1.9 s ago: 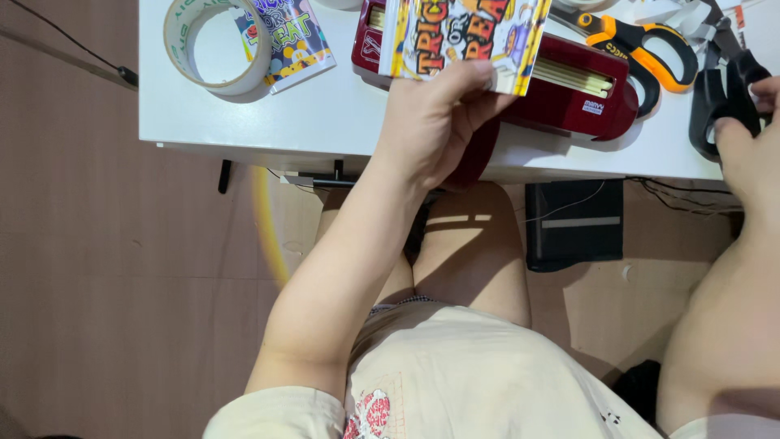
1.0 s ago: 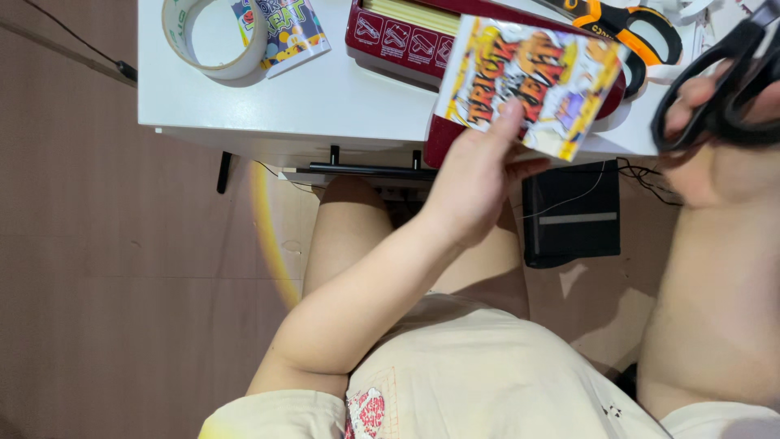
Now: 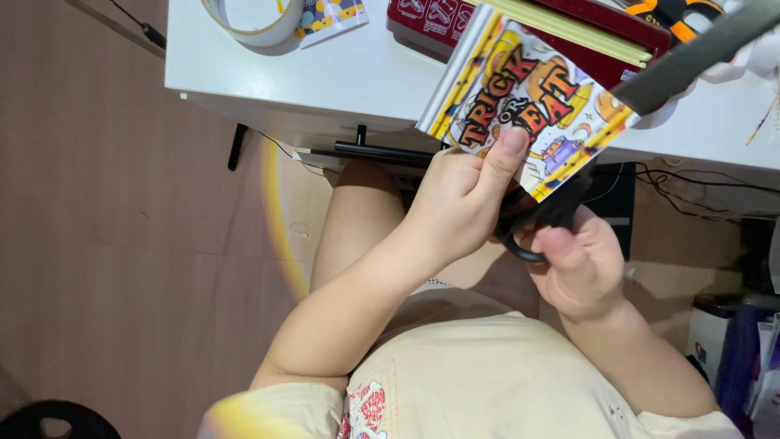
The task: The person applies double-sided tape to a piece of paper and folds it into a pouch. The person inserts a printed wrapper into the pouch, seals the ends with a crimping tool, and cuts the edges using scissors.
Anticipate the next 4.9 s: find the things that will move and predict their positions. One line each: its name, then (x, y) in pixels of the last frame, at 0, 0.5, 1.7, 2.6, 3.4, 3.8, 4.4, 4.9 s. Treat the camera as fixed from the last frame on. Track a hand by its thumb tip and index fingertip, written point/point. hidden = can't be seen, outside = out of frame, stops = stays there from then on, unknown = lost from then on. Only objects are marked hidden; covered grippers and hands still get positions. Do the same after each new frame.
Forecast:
yellow and white Trick or Treat pouch: (524, 102) (453, 124) (485, 152) (456, 109) (513, 50) (516, 38) (538, 24) (545, 19)
black-handled pinking shears: (597, 140) (551, 207) (581, 191) (513, 214) (546, 155) (552, 143) (566, 129) (571, 120)
left hand: (527, 135)/(508, 218) (449, 155)/(439, 205) (488, 153)/(484, 224) (493, 135)/(494, 121) (544, 87)/(553, 83) (553, 70)/(561, 73) (574, 57)/(583, 69) (582, 49)/(589, 50)
right hand: (545, 230)/(531, 242) (585, 298)/(556, 297) (582, 341)/(527, 227) (521, 324)/(473, 254) (533, 269)/(504, 200) (530, 257)/(517, 205) (522, 232)/(532, 199) (524, 217)/(540, 203)

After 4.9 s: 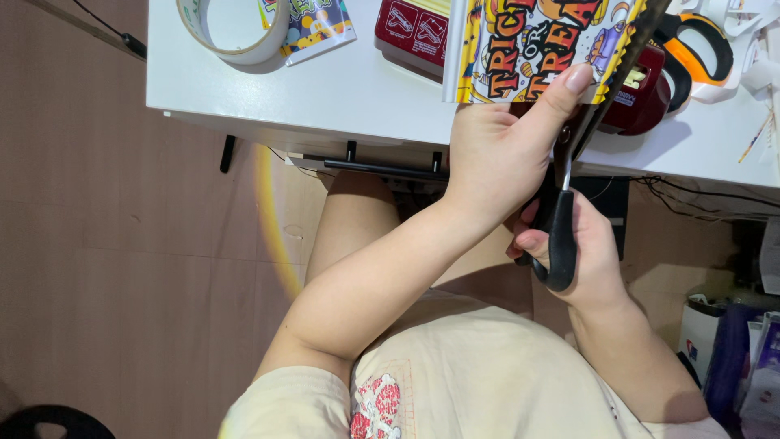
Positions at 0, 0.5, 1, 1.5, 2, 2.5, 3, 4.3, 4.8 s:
yellow and white Trick or Treat pouch: (542, 41) (535, 54) (533, 86) (502, 100) (515, 107) (517, 106) (519, 105) (531, 131) (529, 149)
black-handled pinking shears: (568, 137) (656, 116) (571, 166) (540, 204) (544, 201) (545, 194) (547, 188) (564, 191) (568, 196)
left hand: (581, 74)/(587, 73) (560, 95)/(561, 120) (472, 66)/(476, 27) (444, 70)/(448, 29) (459, 80)/(465, 39) (460, 80)/(467, 34) (461, 79)/(468, 35) (505, 116)/(497, 68) (504, 137)/(504, 91)
right hand: (519, 236)/(535, 219) (630, 240)/(559, 186) (594, 288)/(514, 216) (543, 313)/(503, 238) (539, 308)/(507, 240) (525, 300)/(514, 249) (509, 282)/(521, 249) (546, 290)/(514, 238) (548, 289)/(517, 239)

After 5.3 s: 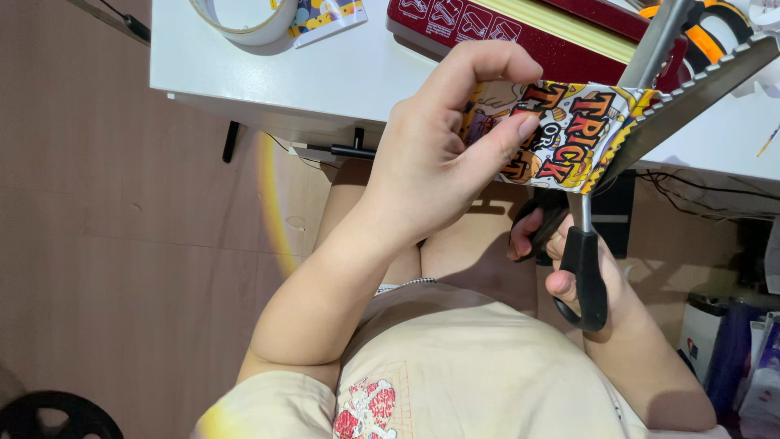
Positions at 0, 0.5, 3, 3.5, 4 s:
left hand: (524, 119)/(525, 73) (529, 120)/(529, 78) outside/(203, 4) unknown

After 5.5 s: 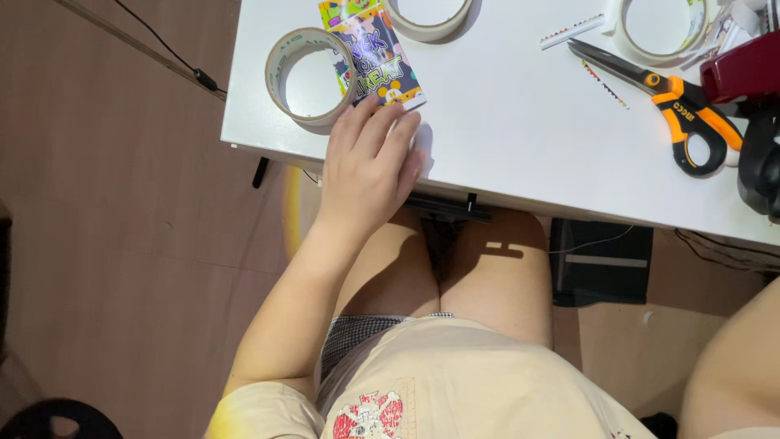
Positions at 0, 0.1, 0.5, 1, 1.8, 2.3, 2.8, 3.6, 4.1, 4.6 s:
dark red paper crimping tool: (727, 75) (746, 72) (737, 69) stops
dark Halloween wrapper with white reverse: (378, 63) (378, 63) (379, 52) (416, 121) (517, 117) (532, 145) (529, 167) (514, 142) (524, 103) (488, 114)
white double-sided tape roll: (429, 7) (429, 7) (429, 7) (429, 7) (429, 7) (429, 7) (429, 7) (429, 7) (429, 7) (439, 23)
left hand: (415, 143)/(410, 115) (394, 127)/(398, 108) (359, 94)/(365, 54) (361, 92)/(367, 70) (492, 144)/(494, 130) (525, 188)/(520, 138) (516, 193)/(519, 158) (499, 174)/(486, 166) (547, 185)/(566, 123) (536, 174)/(540, 143)

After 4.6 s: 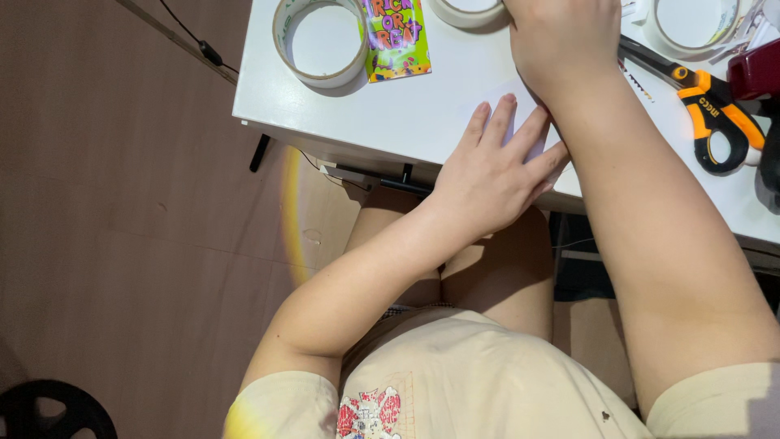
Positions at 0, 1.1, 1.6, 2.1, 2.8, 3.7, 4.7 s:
dark Halloween wrapper with white reverse: (522, 104) (551, 109) (545, 116) stops
white double-sided tape roll: (469, 6) (695, 79) (672, 117) (658, 121) (662, 122) (647, 107) (599, 95)
left hand: (555, 169)/(563, 138) (529, 175)/(528, 117) (506, 171)/(511, 173) (487, 188)/(517, 179) (510, 176)/(539, 172) (515, 173)/(538, 173) (517, 200)/(541, 168)
right hand: (542, 15)/(528, 13) (598, 117)/(626, 112) (585, 150)/(602, 144) (578, 156)/(589, 152) (583, 157)/(591, 146) (585, 146)/(596, 135) (604, 156)/(599, 129)

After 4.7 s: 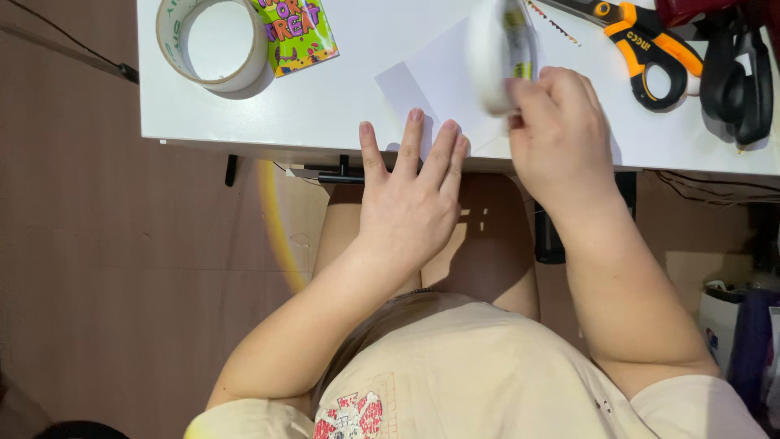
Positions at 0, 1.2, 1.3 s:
white double-sided tape roll: (502, 51) (442, 72) (439, 71)
left hand: (445, 177)/(462, 139) (424, 108)/(445, 115) (417, 108)/(436, 120)
right hand: (528, 114)/(514, 88) (648, 76)/(652, 8) (650, 77)/(632, 5)

